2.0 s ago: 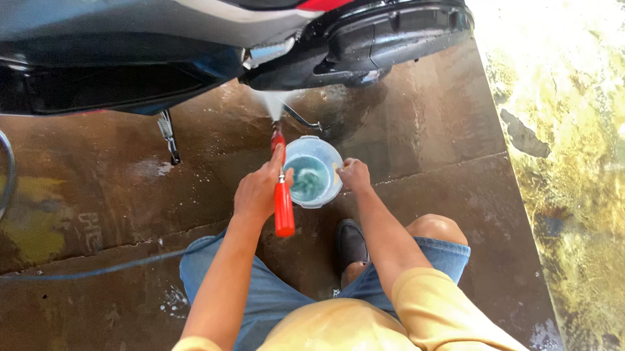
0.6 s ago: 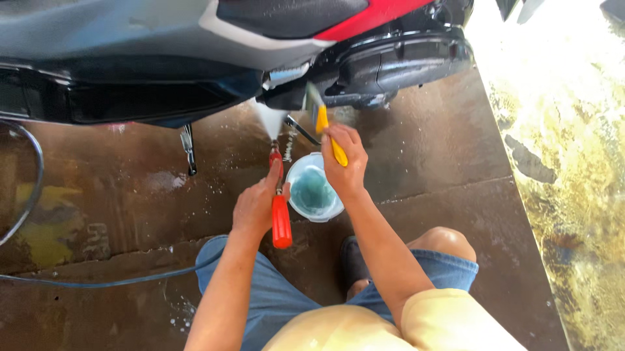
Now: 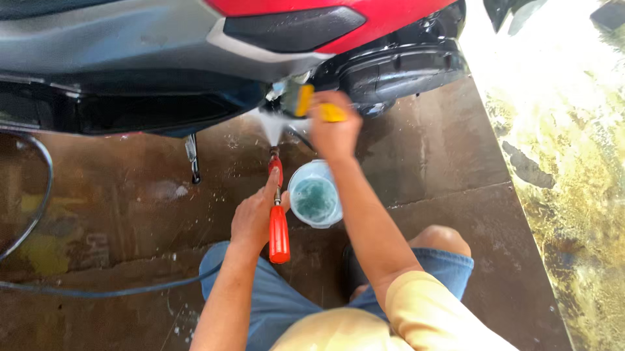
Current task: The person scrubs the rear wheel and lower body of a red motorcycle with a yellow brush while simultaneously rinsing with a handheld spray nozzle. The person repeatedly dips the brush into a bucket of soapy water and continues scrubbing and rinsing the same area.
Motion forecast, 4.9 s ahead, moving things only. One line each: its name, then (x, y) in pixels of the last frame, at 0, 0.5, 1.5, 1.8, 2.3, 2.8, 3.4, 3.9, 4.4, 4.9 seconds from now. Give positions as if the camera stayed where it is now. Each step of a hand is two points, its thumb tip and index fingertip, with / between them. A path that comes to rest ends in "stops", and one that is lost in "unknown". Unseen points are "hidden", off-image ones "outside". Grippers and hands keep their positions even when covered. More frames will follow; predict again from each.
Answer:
red spray nozzle with hose: (277, 205) (266, 204) (271, 210) (272, 208) (275, 209) (269, 204) (270, 207) (275, 212) (162, 245) (225, 215)
yellow brush: (309, 103) (314, 87) (288, 113) (289, 112) (292, 100) (301, 99) (298, 88) (289, 104) (338, 129) (338, 180)
silver folding footpeg: (278, 89) (298, 71) (280, 107) stops
left hand: (287, 193)/(275, 164) (275, 195)/(261, 169) (280, 195)/(264, 169) (280, 191)/(266, 164) (284, 198)/(271, 169) (278, 195)/(264, 168) (280, 199)/(267, 171) (285, 204)/(273, 175) (229, 217)/(221, 171) (247, 200)/(241, 157)
right hand: (316, 98)/(319, 90) (319, 74)/(322, 62) (286, 111)/(283, 102) (288, 110)/(284, 102) (292, 96)/(291, 94) (316, 88)/(318, 87) (306, 84)/(309, 83) (295, 101)/(297, 101) (342, 117)/(344, 118) (338, 158)/(344, 166)

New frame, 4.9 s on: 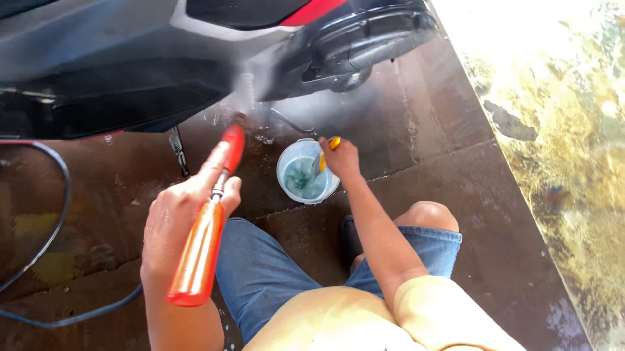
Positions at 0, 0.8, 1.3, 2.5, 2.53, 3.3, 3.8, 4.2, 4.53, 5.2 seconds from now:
red spray nozzle with hose: (215, 201) (271, 198) (271, 188) (249, 180) (250, 181) (238, 181) (235, 186) (236, 181) (233, 178) (229, 183)
yellow brush: (323, 161) (305, 195) (295, 62) (284, 86) (278, 90) (264, 112) (279, 86) (266, 99) (277, 70) (256, 91)
left hand: (235, 184)/(221, 142) (280, 185)/(265, 158) (280, 178)/(262, 153) (257, 164)/(236, 145) (257, 165)/(237, 145) (249, 166)/(229, 144) (244, 167)/(225, 145) (247, 165)/(226, 143) (246, 165)/(227, 141) (241, 169)/(221, 147)
right hand: (320, 139)/(327, 146) (309, 198)/(306, 193) (301, 75)/(299, 66) (275, 91)/(277, 91) (273, 92)/(275, 92) (259, 124)/(259, 120) (265, 91)/(266, 86) (261, 102)/(258, 105) (273, 81)/(270, 84) (252, 104)/(250, 103)

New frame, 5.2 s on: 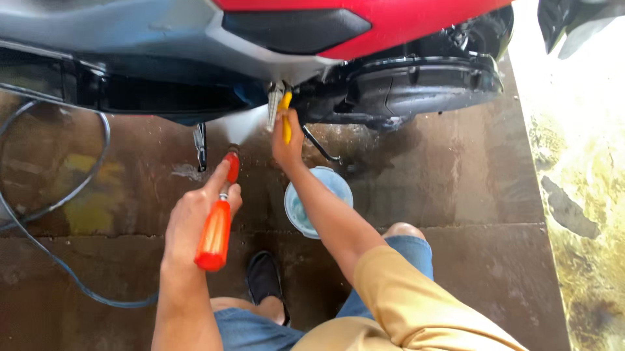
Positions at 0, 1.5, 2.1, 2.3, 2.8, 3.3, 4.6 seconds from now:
red spray nozzle with hose: (222, 202) (247, 209) (275, 237) (290, 218) (289, 203) (278, 201) (290, 197)
yellow brush: (286, 110) (320, 161) (341, 154) (347, 160) (315, 115) (328, 106) (350, 82)
left hand: (237, 191)/(226, 163) (264, 199)/(254, 171) (291, 219)/(287, 185) (303, 200)/(298, 160) (301, 191)/(290, 164) (288, 193)/(277, 168) (299, 186)/(286, 154)
right hand: (279, 122)/(278, 121) (323, 174)/(322, 170) (332, 169)/(330, 166) (345, 171)/(345, 162) (320, 126)/(323, 111) (319, 133)/(323, 119) (349, 75)/(344, 70)

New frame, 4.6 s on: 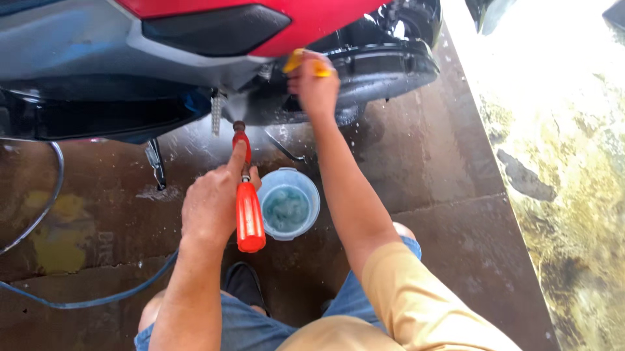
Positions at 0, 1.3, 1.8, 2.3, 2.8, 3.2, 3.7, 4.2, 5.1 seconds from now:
yellow brush: (301, 63) (292, 204) (335, 68) (300, 63) (309, 70) (330, 87) (310, 55) (342, 51) (324, 74)
right hand: (298, 56)/(294, 52) (293, 208)/(292, 207) (346, 76)/(344, 73) (310, 56)/(311, 53) (312, 73)/(314, 71) (350, 91)/(349, 89) (321, 49)/(317, 48) (359, 60)/(349, 51) (310, 106)/(316, 93)

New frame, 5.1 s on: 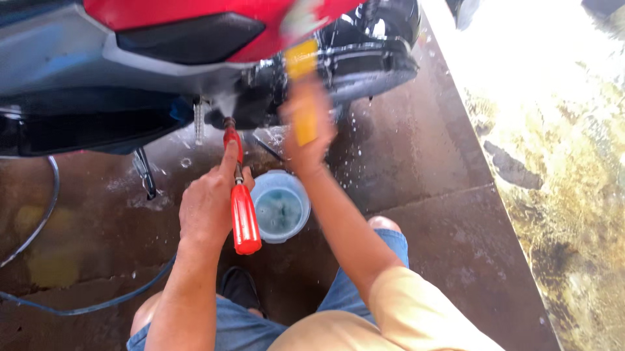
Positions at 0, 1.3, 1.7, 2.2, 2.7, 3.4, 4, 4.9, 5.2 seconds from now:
red spray nozzle with hose: (239, 184) (247, 187) (280, 203) (261, 218) (289, 217) (372, 170) (348, 91) (336, 74) (342, 82)
yellow brush: (303, 73) (300, 189) (298, 190) (299, 192) (308, 198) (351, 186) (357, 197) (364, 181) (368, 184)
translucent plastic bucket: (276, 206) (276, 206) (276, 206) (276, 206) (288, 196) (363, 178) (351, 172) (368, 123) (385, 120)
left hand: (247, 171)/(230, 137) (279, 172)/(276, 126) (303, 192)/(302, 148) (270, 203)/(259, 172) (300, 205)/(293, 169) (387, 154)/(378, 108) (368, 72)/(360, 40) (350, 60)/(351, 47) (359, 67)/(356, 47)
right hand: (292, 105)/(296, 93) (293, 186)/(298, 187) (294, 190)/(301, 186) (293, 187)/(309, 178) (305, 196)/(309, 198) (350, 183)/(353, 185) (356, 190)/(361, 193) (372, 176)/(374, 183) (377, 173)/(380, 180)

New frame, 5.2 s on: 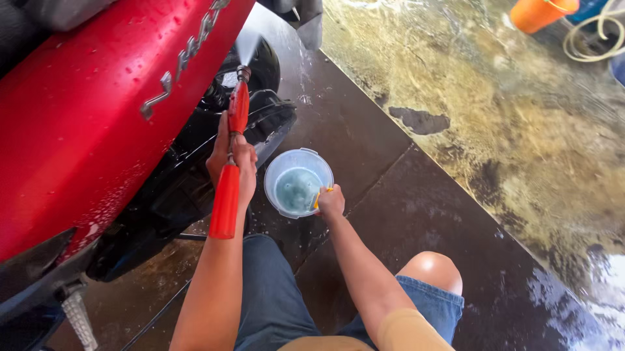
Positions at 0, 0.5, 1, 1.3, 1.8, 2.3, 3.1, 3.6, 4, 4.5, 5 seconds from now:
red spray nozzle with hose: (231, 156) (229, 141) (301, 156) (306, 167) (302, 168) (299, 182) (296, 182) (305, 188) (296, 185) stops
yellow brush: (318, 199) (335, 176) (325, 164) (326, 167) (319, 102) (299, 86) (265, 101) (252, 101) (251, 96) (251, 99) (257, 87)
translucent plastic bucket: (299, 182) (361, 147) (339, 142) stops
left hand: (240, 134)/(225, 108) (244, 120)/(230, 105) (302, 144)/(276, 121) (305, 157)/(281, 139) (299, 159)/(275, 146) (290, 165)/(274, 162) (291, 169)/(275, 162) (292, 169)/(275, 161) (290, 172)/(269, 161) (291, 172)/(267, 157) (287, 174)/(265, 164)
right hand: (322, 184)/(327, 188) (335, 172)/(340, 175) (321, 159)/(327, 157) (324, 156)/(331, 154) (325, 103)/(322, 103) (307, 95)/(304, 83) (281, 120)/(276, 108) (253, 103)/(252, 96) (259, 105)/(261, 100) (257, 108)/(257, 103) (278, 112)/(269, 93)

